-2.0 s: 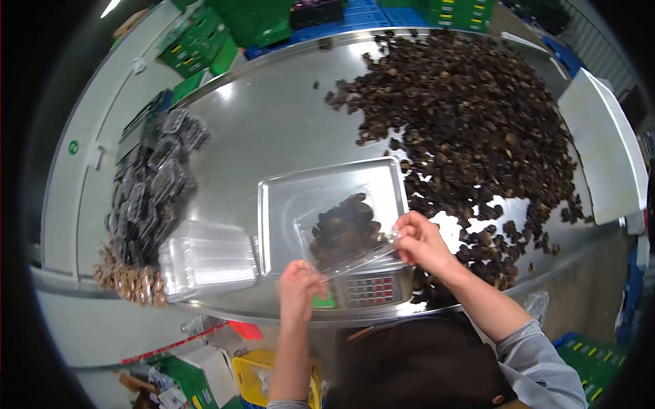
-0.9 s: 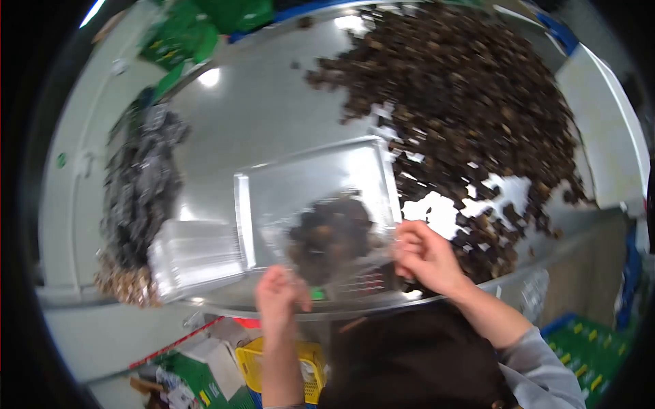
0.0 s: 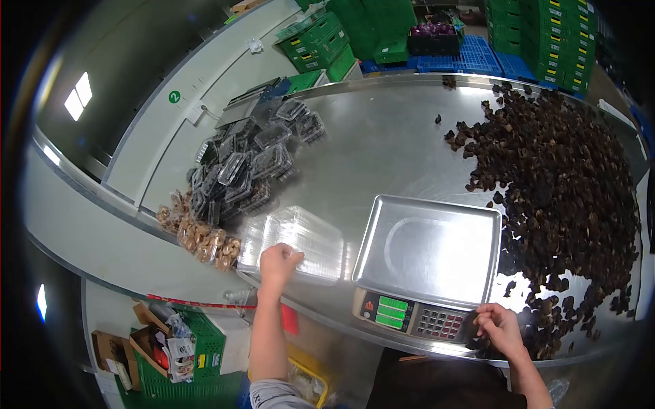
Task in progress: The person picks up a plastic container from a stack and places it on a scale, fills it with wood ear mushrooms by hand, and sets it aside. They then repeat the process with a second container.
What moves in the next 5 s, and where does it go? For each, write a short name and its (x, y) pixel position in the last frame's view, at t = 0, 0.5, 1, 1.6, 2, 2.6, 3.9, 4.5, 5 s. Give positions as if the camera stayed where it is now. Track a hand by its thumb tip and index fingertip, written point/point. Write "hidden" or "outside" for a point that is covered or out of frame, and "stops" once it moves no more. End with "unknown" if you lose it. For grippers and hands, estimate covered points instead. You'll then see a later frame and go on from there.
clear plastic clamshell container: (292, 241) (278, 241) (441, 263) stops
handful of wood ear mushrooms: hidden hidden hidden hidden hidden hidden hidden (552, 298) (544, 281)
left hand: (300, 257)/(287, 257) (258, 252)/(263, 254) (435, 305)/(448, 290) (511, 317)/(519, 302) (508, 296)/(514, 284) (530, 291)/(532, 276) (527, 298)/(533, 276) (533, 312)/(548, 276) (526, 296)/(536, 262)
right hand: (481, 319)/(478, 313) (473, 329)/(470, 322) (551, 252)/(558, 235) (540, 313)/(549, 300) (538, 304)/(540, 296) (638, 259)/(628, 248) (589, 261)/(590, 256) (550, 314)/(561, 278) (536, 295)/(550, 266)

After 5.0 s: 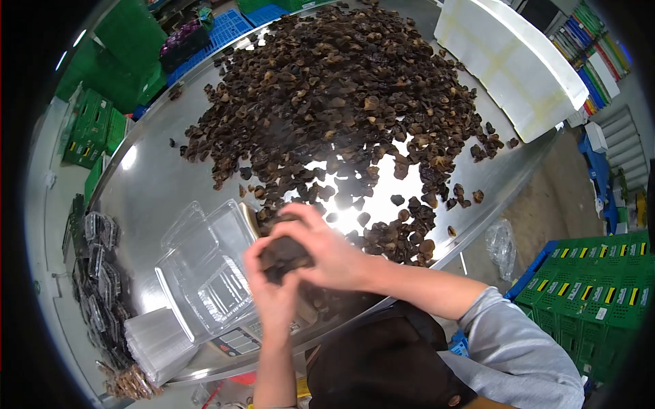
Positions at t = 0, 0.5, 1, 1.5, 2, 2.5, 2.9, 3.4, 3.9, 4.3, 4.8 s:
clear plastic clamshell container: (221, 292) (221, 292) (221, 292) (221, 292) (217, 288) (221, 294) (100, 301) (106, 289) hidden hidden hidden
handful of wood ear mushrooms: (283, 257) (205, 296) (203, 304) (203, 304) (203, 304) (210, 300) (99, 303) hidden hidden hidden hidden
left hand: (292, 273)/(268, 239) (222, 314)/(196, 291) (190, 339)/(161, 316) (223, 310)/(196, 287) (192, 329)/(208, 322) (215, 335)/(213, 334) (112, 341)/(112, 335) (152, 345)/(147, 350) (141, 354)/(149, 355) (146, 346)/(146, 351) (137, 348)/(145, 347)
right hand: (298, 268)/(279, 236) (227, 308)/(199, 293) (228, 266)/(212, 251) (208, 244)/(203, 242) (201, 223)/(205, 212) (248, 293)/(247, 279) (294, 269)/(292, 261) (394, 188)/(394, 181) (376, 177)/(383, 169) (387, 184)/(392, 165) (385, 198)/(387, 181)

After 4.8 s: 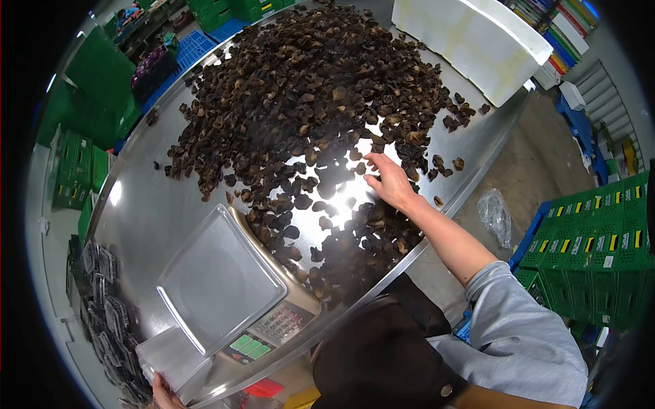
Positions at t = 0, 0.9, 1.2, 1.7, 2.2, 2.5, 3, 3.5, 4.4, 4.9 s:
clear plastic clamshell container: (172, 361) (220, 291) stops
left hand: (152, 373)/(160, 370) (243, 331)/(231, 323) (288, 270)/(284, 260) (330, 213)/(315, 197) (304, 208)/(284, 194) (275, 153)/(254, 141) (319, 190)/(317, 169) (322, 261)/(322, 247) (372, 223)/(365, 202) (344, 220)/(342, 210)
right hand: (366, 178)/(365, 161) (283, 165)/(288, 162) (300, 157)/(302, 162) (288, 169)/(288, 163) (329, 197)/(333, 193) (278, 93)/(274, 81) (344, 180)/(325, 159) (358, 156)/(349, 145) (383, 196)/(369, 178) (296, 58)/(295, 56)

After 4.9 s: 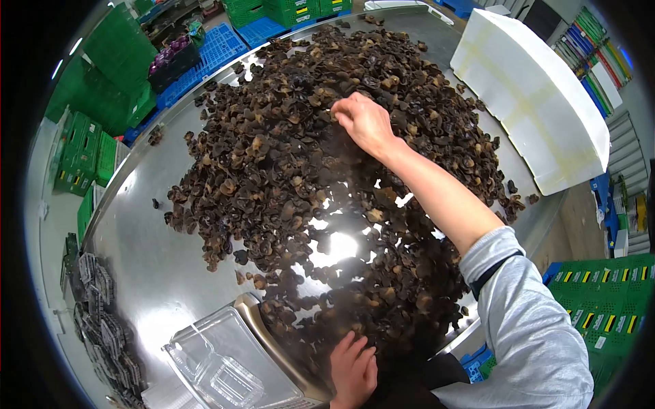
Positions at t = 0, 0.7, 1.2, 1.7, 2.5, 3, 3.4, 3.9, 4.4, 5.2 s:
handful of wood ear mushrooms: hidden hidden hidden hidden hidden (338, 365) (337, 345) (353, 355) (219, 406) (235, 389)
left hand: (372, 356)/(372, 348) (360, 347)/(362, 340) (354, 346)/(354, 339) (380, 362)/(386, 356) (348, 385)/(337, 374) (347, 375)/(312, 361) (344, 356)/(321, 335) (354, 365)/(343, 352) outside/(208, 402) outside/(203, 406)
right hand: (339, 119)/(337, 115) (319, 135)/(315, 137) (315, 166)/(316, 157) (544, 105)/(528, 102) (374, 338)/(361, 315) (355, 374)/(340, 358) (356, 351)/(327, 334) (362, 367)/(346, 352) outside/(209, 405) (322, 320)/(329, 313)

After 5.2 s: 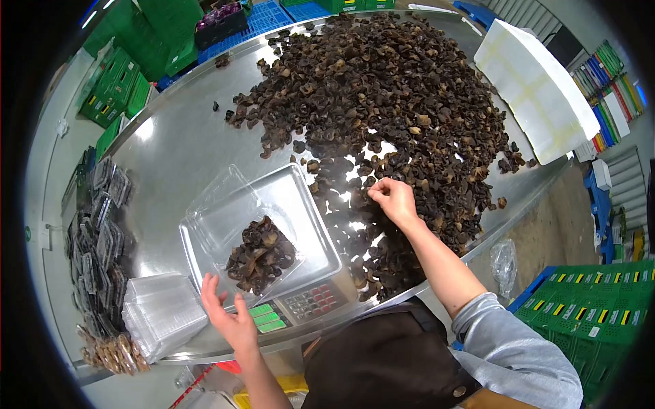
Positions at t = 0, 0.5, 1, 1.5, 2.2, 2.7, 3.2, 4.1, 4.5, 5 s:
clear plastic clamshell container: (258, 252) (258, 252) (258, 252) (258, 252) (258, 252) (258, 252) (258, 252) (258, 252) (267, 244) (276, 249)
left hand: (237, 298)/(217, 275) (247, 283)/(227, 267) (338, 256)/(322, 232) (238, 307)/(227, 294) (238, 302)/(229, 291) (231, 305)/(225, 296) (237, 306)/(231, 297) (176, 322)/(177, 307) (223, 292)/(246, 283) (253, 300)/(249, 303)
right hand: (370, 194)/(375, 193) (370, 200)/(376, 196) (381, 211)/(378, 213) (541, 95)/(530, 84) (368, 215)/(357, 191) (376, 204)/(372, 187) (360, 203)/(359, 192) (308, 165)/(303, 161) (284, 194)/(273, 190) (312, 244)/(308, 226)

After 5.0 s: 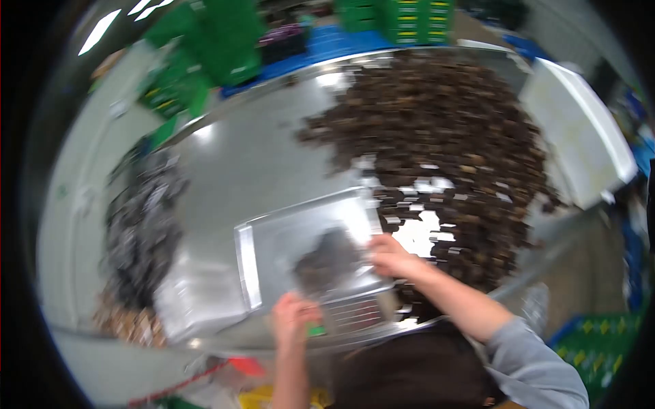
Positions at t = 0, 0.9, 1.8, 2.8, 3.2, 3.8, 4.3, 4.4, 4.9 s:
clear plastic clamshell container: (327, 263) (158, 226) stops
clear plastic clamshell container: hidden (196, 296) (322, 251) (322, 251) (322, 251) (322, 251) (322, 251) (322, 251) (317, 239)
handful of wood ear mushrooms: (327, 263) (146, 233) hidden hidden hidden hidden hidden hidden hidden
handful of wood ear mushrooms: hidden hidden hidden (396, 246) (325, 251) (325, 257) (325, 257) (325, 257) (319, 242)
left hand: (303, 301)/(299, 303) (198, 299)/(197, 306) (350, 302)/(350, 278) (386, 265)/(381, 233) (319, 274)/(314, 247) (271, 296)/(258, 271) (284, 294)/(276, 283) (284, 294)/(276, 284) (325, 262)/(317, 251)
right hand: (367, 260)/(365, 244) (387, 281)/(382, 280) (487, 275)/(493, 255) (405, 263)/(403, 224) (343, 265)/(326, 237) (430, 241)/(421, 217) (349, 297)/(337, 280) (353, 293)/(341, 278) (348, 289)/(351, 276)

